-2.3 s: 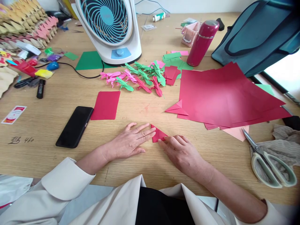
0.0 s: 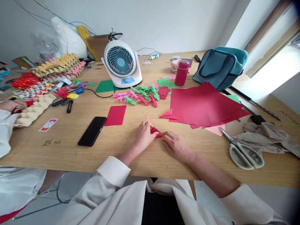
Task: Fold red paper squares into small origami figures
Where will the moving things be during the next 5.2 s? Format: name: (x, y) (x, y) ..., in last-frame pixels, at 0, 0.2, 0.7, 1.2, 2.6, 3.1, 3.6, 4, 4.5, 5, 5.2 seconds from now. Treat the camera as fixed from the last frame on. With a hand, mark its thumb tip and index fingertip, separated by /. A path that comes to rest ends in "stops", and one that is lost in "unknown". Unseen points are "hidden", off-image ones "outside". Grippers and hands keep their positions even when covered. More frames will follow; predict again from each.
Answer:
small folded red paper triangle: (156, 133) (156, 132) (157, 137) (154, 140) (156, 118) (156, 120) (157, 126) (158, 129) (152, 118) (149, 123) (148, 124)
left hand: (156, 133)/(153, 128) (156, 133)/(154, 124) (157, 136)/(155, 131) (154, 134)/(153, 135) (154, 123)/(151, 127) (153, 124)/(150, 129) (154, 127)/(150, 131) (154, 130)/(150, 133) (150, 120)/(147, 125) (148, 119)/(146, 124) (147, 118)/(146, 123)
right hand: (164, 141)/(161, 143) (165, 140)/(162, 142) (169, 138)/(164, 136) (159, 136)/(156, 134) (158, 118)/(161, 119) (153, 124)/(154, 124) (153, 122)/(158, 126) (160, 116)/(162, 121) (153, 123)/(158, 129) (150, 128)/(158, 134) (150, 130)/(159, 134)

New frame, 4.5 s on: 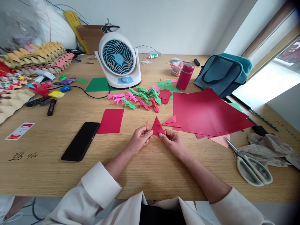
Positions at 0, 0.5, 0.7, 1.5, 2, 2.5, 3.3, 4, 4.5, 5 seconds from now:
small folded red paper triangle: (157, 128) (154, 134) (152, 135) (149, 135) (153, 130) (153, 131) (158, 141) (152, 132) (153, 130) (155, 135)
left hand: (155, 131)/(151, 135) (153, 129)/(150, 135) (152, 128)/(149, 133) (147, 125)/(145, 129) (152, 128)/(151, 132) (152, 129)/(149, 134) (157, 137)/(152, 141) (150, 129)/(150, 133) (150, 128)/(147, 123) (153, 130)/(153, 133)
right hand: (159, 135)/(163, 141) (155, 140)/(163, 146) (155, 142)/(164, 147) (155, 141)/(160, 149) (157, 137)/(160, 145) (156, 139)/(160, 145) (158, 136)/(160, 140) (160, 133)/(161, 140) (159, 136)/(158, 133) (159, 137)/(158, 131)

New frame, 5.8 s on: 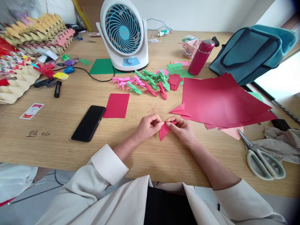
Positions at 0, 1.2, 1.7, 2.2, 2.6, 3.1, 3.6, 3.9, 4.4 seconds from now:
small folded red paper triangle: (164, 131) (166, 125) (161, 122) (164, 118) (164, 119) (163, 121) (158, 127) (156, 128) (158, 130)
left hand: (163, 123)/(159, 126) (165, 127)/(166, 128) (163, 123)/(162, 123) (152, 111)/(156, 112) (154, 112)/(157, 114) (161, 122)/(160, 119) (158, 124)/(159, 124) (153, 123)/(157, 124) (151, 127)/(157, 130)
right hand: (167, 123)/(168, 121) (171, 123)/(171, 124) (168, 124)/(168, 123) (168, 120)/(166, 122) (170, 118)/(165, 121) (170, 118)/(163, 122) (164, 125)/(161, 120) (164, 128)/(159, 125) (165, 128)/(158, 124)

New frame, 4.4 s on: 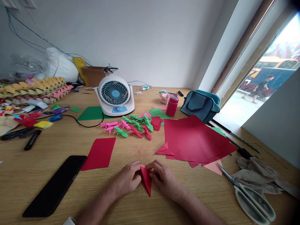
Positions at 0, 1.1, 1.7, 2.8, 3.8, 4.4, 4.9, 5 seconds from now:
small folded red paper triangle: (146, 179) (146, 184) (147, 186) (151, 189) (151, 190) (150, 187) stops
left hand: (138, 176)/(145, 178) (143, 172)/(148, 171) (142, 175)/(147, 177) (148, 192)/(149, 185) (148, 185)/(148, 184) (144, 181)/(144, 181) (141, 178)/(141, 181) (141, 179)/(140, 181)
right hand: (153, 175)/(146, 171) (152, 173)/(147, 173) (153, 177)/(149, 178) (156, 183)/(156, 185) (152, 191)/(155, 187) (151, 186)/(158, 187) (151, 182)/(159, 187) (151, 182)/(159, 187)

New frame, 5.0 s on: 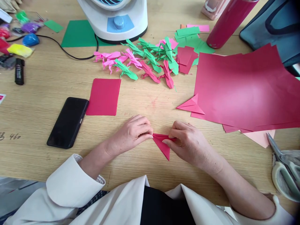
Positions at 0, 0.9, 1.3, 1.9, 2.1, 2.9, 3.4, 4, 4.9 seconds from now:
left hand: (154, 135)/(152, 136) (151, 130)/(151, 133) (152, 130)/(150, 133) (150, 129)/(149, 133) (148, 128)/(148, 132) (152, 143)/(160, 134) (152, 143)/(161, 134) (150, 145)/(160, 141) (150, 146)/(160, 141)
right hand: (166, 139)/(174, 145) (166, 138)/(174, 144) (166, 137)/(174, 143) (167, 135)/(173, 142) (167, 135)/(173, 142) (166, 135)/(173, 141) (167, 134)/(172, 139) (171, 136)/(176, 140) (172, 135)/(173, 137)

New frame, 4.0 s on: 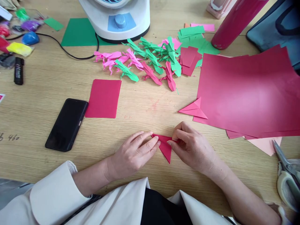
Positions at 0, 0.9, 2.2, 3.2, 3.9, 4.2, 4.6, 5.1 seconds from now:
left hand: (150, 151)/(160, 146) (150, 152)/(161, 146) (153, 156)/(162, 146) (153, 154)/(161, 144) (152, 154)/(161, 144) (149, 153)/(161, 144) (147, 151)/(157, 140) (148, 150)/(157, 138)

